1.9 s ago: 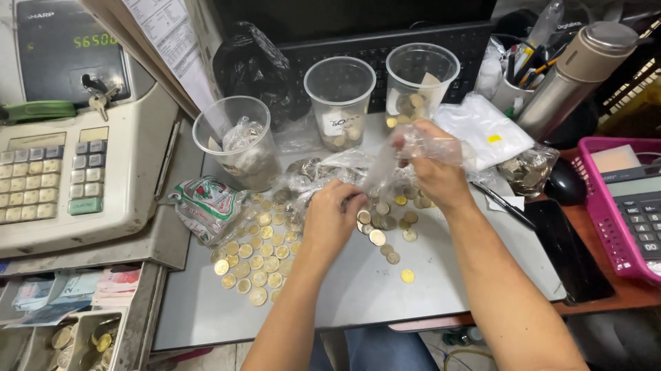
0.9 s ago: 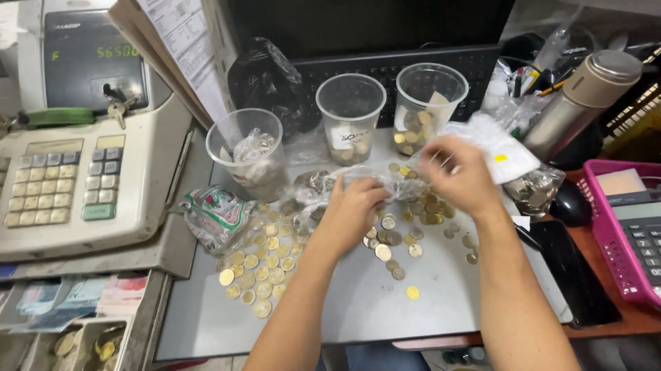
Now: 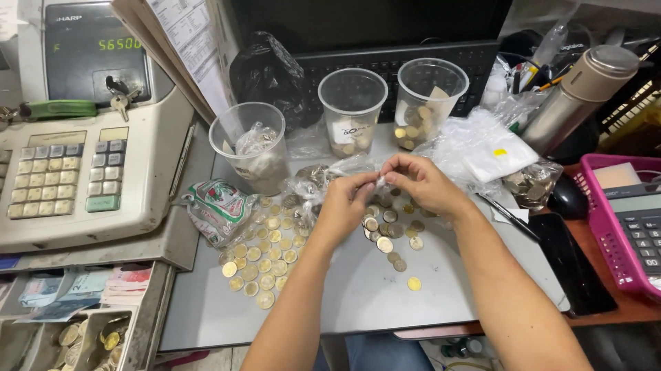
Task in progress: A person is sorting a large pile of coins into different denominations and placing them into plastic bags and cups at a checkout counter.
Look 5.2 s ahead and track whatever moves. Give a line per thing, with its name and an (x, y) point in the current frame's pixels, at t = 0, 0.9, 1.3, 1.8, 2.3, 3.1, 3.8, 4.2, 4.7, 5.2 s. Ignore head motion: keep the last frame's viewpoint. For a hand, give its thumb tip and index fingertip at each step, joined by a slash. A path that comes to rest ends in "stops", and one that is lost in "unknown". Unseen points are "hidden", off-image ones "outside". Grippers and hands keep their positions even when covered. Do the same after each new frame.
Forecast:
left hand: (374, 187)/(384, 177) (365, 177)/(370, 179) (365, 183)/(366, 185) (368, 180)/(377, 177) (361, 184)/(360, 184) (362, 178)/(366, 176) (364, 180)/(360, 188) (358, 175)/(357, 183) (363, 173)/(360, 179) (356, 175)/(354, 182)
right hand: (382, 178)/(380, 178) (371, 177)/(371, 179) (372, 180)/(378, 184) (379, 182)/(381, 185) (370, 182)/(370, 181) (374, 176)/(376, 178) (370, 179)/(367, 178) (373, 170)/(371, 172) (369, 174)/(364, 172) (371, 172)/(370, 174)

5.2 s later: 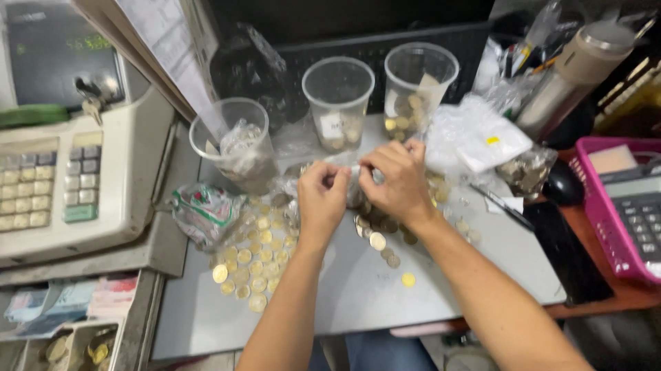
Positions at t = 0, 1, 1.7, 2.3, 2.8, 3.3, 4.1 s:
clear plastic coin bag: (353, 188) (352, 188) (375, 174) (391, 185) (353, 190) (361, 184) (366, 181)
left hand: (346, 171)/(344, 178) (344, 170)/(345, 177) (360, 194)/(364, 191) (381, 217)/(373, 202) (372, 208)/(359, 178) (364, 204)/(354, 189) (343, 180)/(343, 175)
right hand: (361, 167)/(361, 169) (360, 178)/(356, 164) (416, 138)/(414, 138) (484, 105)/(481, 112) (355, 191)/(350, 172) (372, 163)/(371, 160) (380, 152)/(378, 155)

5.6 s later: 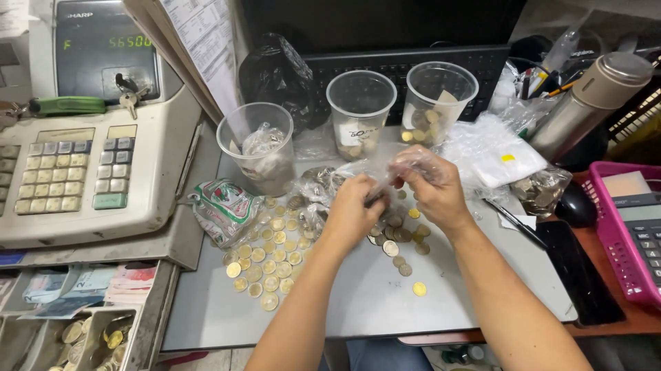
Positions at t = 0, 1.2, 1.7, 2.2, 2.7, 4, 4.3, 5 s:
clear plastic coin bag: (390, 183) (467, 148) stops
clear plastic coin bag: (315, 191) (315, 191) (338, 191) (340, 189) (342, 190) (359, 215) stops
left hand: (388, 203)/(384, 197) (327, 159)/(330, 153) (331, 191)/(329, 174) (309, 199)/(316, 180) (310, 201)/(313, 196) (370, 189)/(369, 183) (368, 186)/(372, 188) (367, 187)/(370, 196)
right hand: (397, 165)/(390, 170) (463, 149)/(475, 130) (373, 181)/(349, 174) (369, 180)/(365, 176) (353, 192)/(350, 182) (371, 181)/(369, 182) (386, 169)/(389, 133) (366, 186)/(368, 188)

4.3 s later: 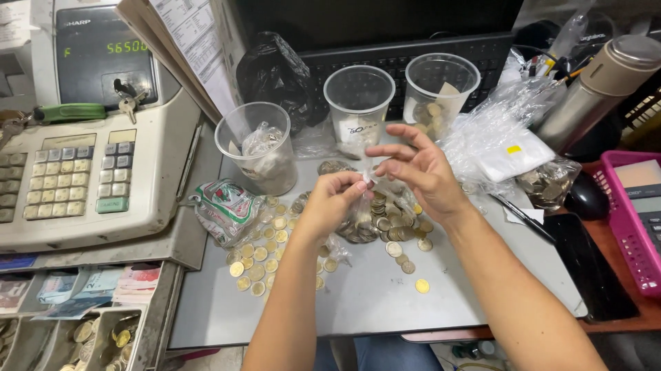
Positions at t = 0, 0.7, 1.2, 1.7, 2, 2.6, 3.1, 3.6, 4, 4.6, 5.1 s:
left hand: (369, 184)/(374, 186) (368, 185)/(372, 194) (362, 186)/(367, 181) (361, 191)/(366, 191) (360, 187)/(366, 186) (360, 193)/(366, 195) (359, 193)/(362, 197) (356, 189)/(356, 195) (360, 193)/(358, 199) (357, 188)/(362, 192) (353, 188)/(356, 194)
right hand: (385, 167)/(388, 130) (367, 184)/(369, 186) (368, 185)/(374, 183) (368, 186)/(377, 190) (371, 181)/(377, 185) (367, 186)/(374, 190) (367, 189)/(372, 192) (367, 186)/(362, 184) (367, 189)/(371, 190) (370, 190)/(367, 192) (366, 186)/(363, 186)

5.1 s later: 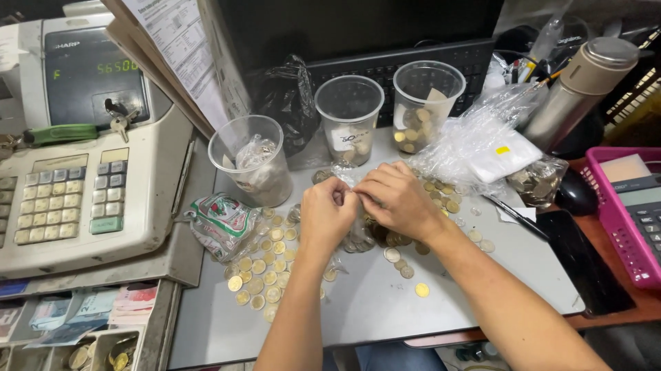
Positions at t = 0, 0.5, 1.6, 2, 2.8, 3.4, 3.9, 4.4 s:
clear plastic coin bag: (357, 227) (356, 225) (359, 216) (357, 220) (357, 218) (360, 209) (385, 199) (379, 187)
left hand: (348, 195)/(350, 201) (348, 197)/(352, 200) (352, 187)/(357, 187) (352, 187)/(356, 193) (350, 187)/(354, 194) (345, 181)/(350, 190) (383, 207)/(372, 190) (359, 183)/(346, 188)
right hand: (360, 193)/(358, 193) (362, 190)/(362, 194) (369, 181)/(365, 183) (362, 188)/(357, 184) (361, 184)/(357, 183) (372, 174)/(372, 176) (396, 151)/(398, 152) (453, 120)/(448, 128)

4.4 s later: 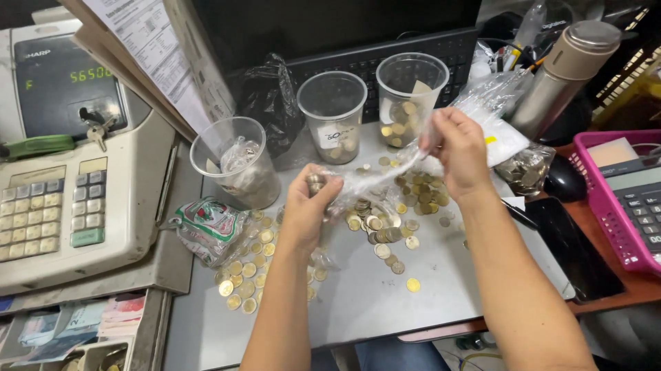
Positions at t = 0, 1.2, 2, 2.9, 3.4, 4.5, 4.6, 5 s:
clear plastic coin bag: (367, 183) (372, 193) (382, 186) (446, 144) (448, 140) (456, 135) stops
clear plastic coin bag: (288, 218) (288, 218) (288, 218) (288, 218) (298, 221) (347, 221) stops
left hand: (346, 181)/(333, 186) (345, 183)/(348, 177) (380, 218)/(367, 196) (381, 208)/(374, 199) (279, 219)/(297, 196) (347, 197)/(353, 213) (348, 198)/(355, 204) (351, 192)/(351, 180)
right hand: (438, 112)/(433, 121) (368, 157)/(367, 161) (374, 155)/(368, 158) (509, 87)/(504, 93) (456, 134)/(470, 117) (345, 198)/(339, 188) (347, 194)/(344, 189) (347, 185)/(351, 178)

